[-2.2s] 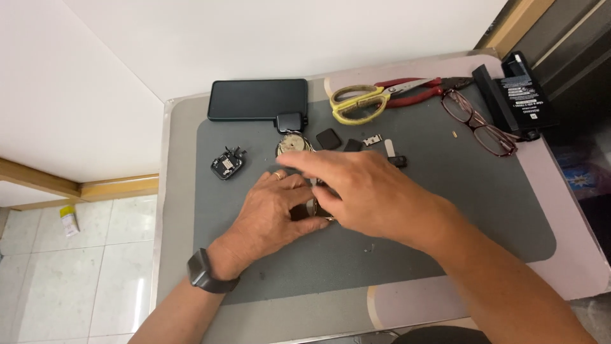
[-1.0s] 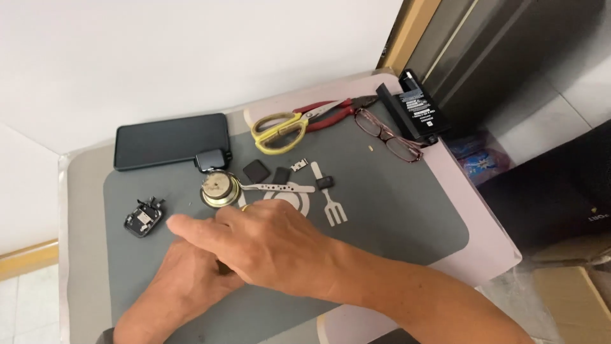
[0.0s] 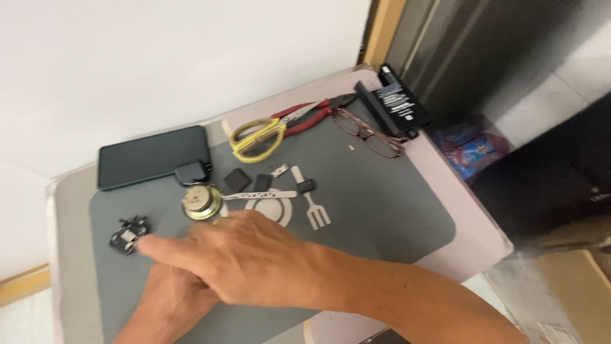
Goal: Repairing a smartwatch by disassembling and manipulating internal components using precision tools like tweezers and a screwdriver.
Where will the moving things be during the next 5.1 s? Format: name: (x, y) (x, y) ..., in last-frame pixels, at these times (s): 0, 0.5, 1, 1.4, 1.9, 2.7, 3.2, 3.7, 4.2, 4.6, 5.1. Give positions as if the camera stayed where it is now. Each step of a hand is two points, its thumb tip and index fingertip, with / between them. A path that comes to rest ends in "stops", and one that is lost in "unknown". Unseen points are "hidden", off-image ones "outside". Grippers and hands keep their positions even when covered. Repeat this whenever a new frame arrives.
open smartwatch case: hidden hidden hidden (236, 254) (234, 259) (221, 266) stops
black precision screwdriver: hidden hidden hidden (371, 152) (340, 183) (276, 247) (262, 263) (260, 261) (255, 256) (250, 251) (244, 244)
small gold watch button: (351, 147) (351, 147) (351, 147) (351, 147) (311, 174) (221, 236) (203, 256) (196, 249) (190, 243) (199, 250) hidden
left hand: (230, 280)/(221, 268) (229, 279)/(213, 280) (230, 279)/(222, 270) (232, 273)/(226, 249) (229, 281)/(224, 241) (175, 257)/(180, 247) (203, 268)/(199, 249) (207, 252)/(205, 241) (188, 253)/(196, 235) (196, 257)/(201, 240) (196, 262)/(199, 249)
right hand: (200, 251)/(150, 243) (211, 248)/(153, 240) (195, 235)/(147, 233) (354, 152)/(356, 153) (359, 145)/(363, 151) (227, 232)/(226, 238) (211, 245)/(225, 258) (212, 231)/(217, 243) (225, 243)/(207, 229) (215, 247)/(199, 246) (205, 248)/(214, 258)

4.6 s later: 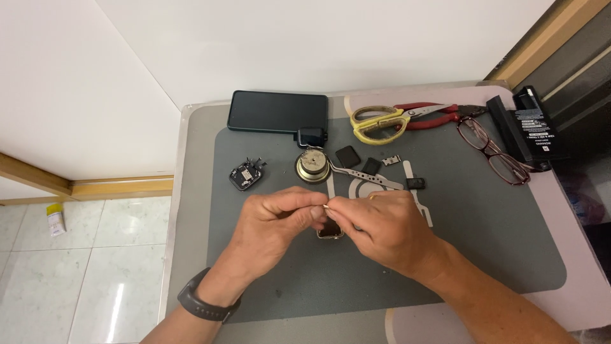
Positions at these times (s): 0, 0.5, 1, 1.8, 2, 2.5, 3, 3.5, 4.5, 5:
black precision screwdriver: (374, 223) (373, 216) (381, 219) (379, 226) (379, 225) (375, 222) (368, 225) (436, 160) hidden hidden
small gold watch button: (326, 206) hidden hidden (336, 214) (334, 216) (335, 214) hidden hidden (296, 209) (296, 209)
left hand: (320, 212)/(328, 198) (330, 215)/(336, 205) (329, 219)/(331, 207) (332, 223)/(332, 211) (331, 223)/(332, 212) (330, 221)/(331, 210) (326, 221)/(329, 210) (269, 216)/(274, 225) (295, 184)/(290, 164) (300, 182)/(298, 168)
right hand: (337, 209)/(326, 203) (337, 206)/(338, 218) (348, 213)/(334, 221) (342, 218)/(336, 223) (343, 217)/(334, 223) (342, 213)/(335, 223) (339, 212)/(339, 226) (419, 166)/(407, 155) (424, 199)/(406, 180) (488, 229)/(477, 210)

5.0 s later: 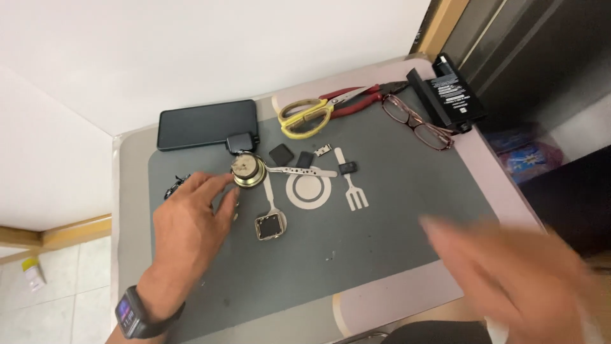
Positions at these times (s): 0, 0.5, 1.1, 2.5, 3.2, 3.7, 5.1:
open smartwatch case: (269, 226) (269, 226) (269, 226) (267, 231) (271, 234) (273, 233) (274, 210)
black precision screwdriver: hidden (351, 143) (377, 136) (294, 214) (294, 222) (297, 212) (334, 212)
small silver and black watch module: (323, 150) (323, 150) (355, 146) (266, 226) (267, 232) (269, 230) (270, 215)
left hand: (233, 191)/(230, 178) (257, 175)/(235, 147) (230, 179)/(222, 172) (258, 251)/(264, 225) (255, 248)/(273, 221) (261, 254)/(270, 218) (263, 215)/(275, 203)
right hand: (402, 203)/(389, 186) (342, 150)/(334, 138) (359, 141)/(360, 153) (275, 218)/(294, 230) (276, 235)/(294, 239) (278, 228)/(286, 237) (283, 214)/(278, 218)

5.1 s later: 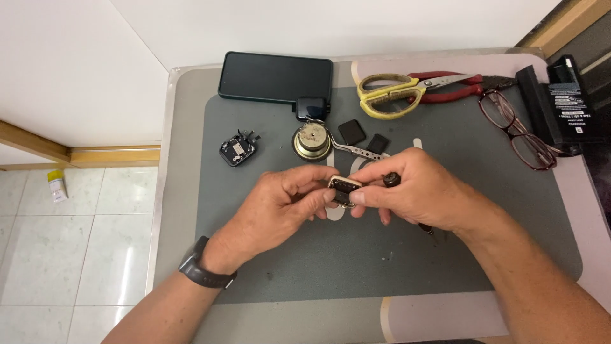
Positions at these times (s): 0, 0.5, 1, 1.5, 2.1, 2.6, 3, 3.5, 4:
open smartwatch case: (344, 190) (344, 190) (341, 176) (341, 174) (334, 175) (340, 177) (339, 177) (344, 178) (339, 167)
black precision screwdriver: (412, 209) (409, 209) (400, 213) (394, 217) (392, 197) (386, 194) (393, 190) (388, 199) (396, 209)
left hand: (333, 194)/(346, 182) (333, 197)/(343, 177) (338, 193)/(333, 154) (338, 192)/(338, 157) (333, 191)/(334, 154) (334, 194)/(337, 160) (333, 197)/(338, 160) (337, 201)/(341, 169) (332, 197)/(329, 172)
right hand: (353, 197)/(342, 199) (351, 197)/(342, 199) (349, 189)/(343, 182) (344, 192)/(340, 176) (348, 189)/(349, 165) (345, 199)/(345, 188) (345, 193)/(345, 180) (347, 200)/(351, 184) (351, 196)/(349, 189)

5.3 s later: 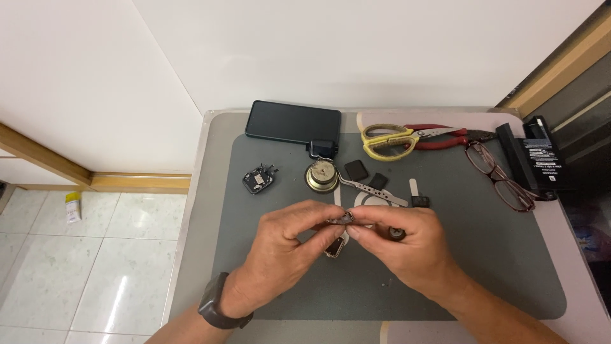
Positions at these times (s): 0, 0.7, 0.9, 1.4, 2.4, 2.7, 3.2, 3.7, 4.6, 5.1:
black precision screwdriver: (396, 233) (390, 233) (388, 234) (443, 194) (355, 251) (358, 247) (360, 245) (357, 246) (363, 243) (365, 241)
small silver and black watch module: (342, 219) (337, 208) (338, 209) (334, 230) (329, 235) (328, 236) (327, 240) (335, 245) (333, 245) hidden
left hand: (342, 229)/(347, 214) (325, 216)/(340, 204) (327, 215)/(342, 206) (326, 239)/(332, 229) (329, 247)/(338, 235) (323, 253)/(329, 237) (318, 251)/(332, 238) (328, 250)/(333, 245) (321, 261)/(342, 228) (333, 248)/(344, 241)
right hand: (350, 230)/(351, 213) (348, 228)/(350, 206) (348, 227)/(349, 207) (460, 143)/(453, 119) (333, 256)/(333, 229) (338, 257)/(334, 225) (340, 256)/(335, 229) (339, 256)/(336, 231) (343, 257)/(340, 233) (345, 254)/(348, 252)

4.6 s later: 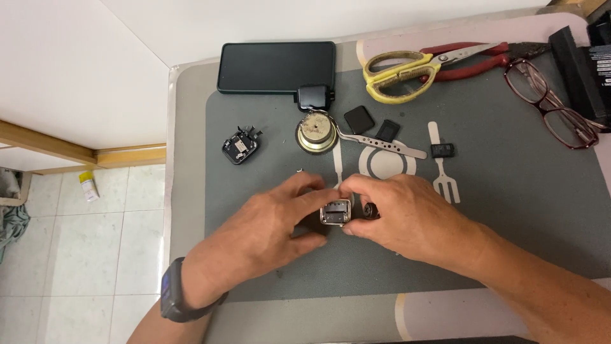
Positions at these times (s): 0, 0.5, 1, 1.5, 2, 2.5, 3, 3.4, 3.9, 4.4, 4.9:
open smartwatch case: (335, 212) (332, 212) (334, 197) (335, 195) (335, 194) (338, 195) (340, 191) (335, 187) (333, 192) stops
black precision screwdriver: (370, 210) (372, 208) (394, 190) (393, 187) (410, 202) (395, 186) (391, 185) (393, 184) (389, 190) (384, 192) (385, 195)
left hand: (320, 238)/(342, 198) (333, 222)/(346, 213) (341, 209)/(339, 190) (338, 197)/(349, 190) (339, 200)/(344, 183) (344, 200)/(349, 180) (343, 200)/(346, 172) (339, 198)/(342, 170) (343, 204)/(345, 175) (333, 211)/(340, 174) (339, 210)/(348, 177)
right hand: (348, 228)/(343, 200) (350, 224)/(354, 221) (356, 204)/(344, 198) (352, 196)/(339, 188) (359, 193)/(338, 182) (353, 189)/(341, 193) (352, 187)/(343, 188) (354, 191)/(342, 177) (353, 191)/(339, 181) (349, 209)/(338, 193) (346, 194)/(338, 203)

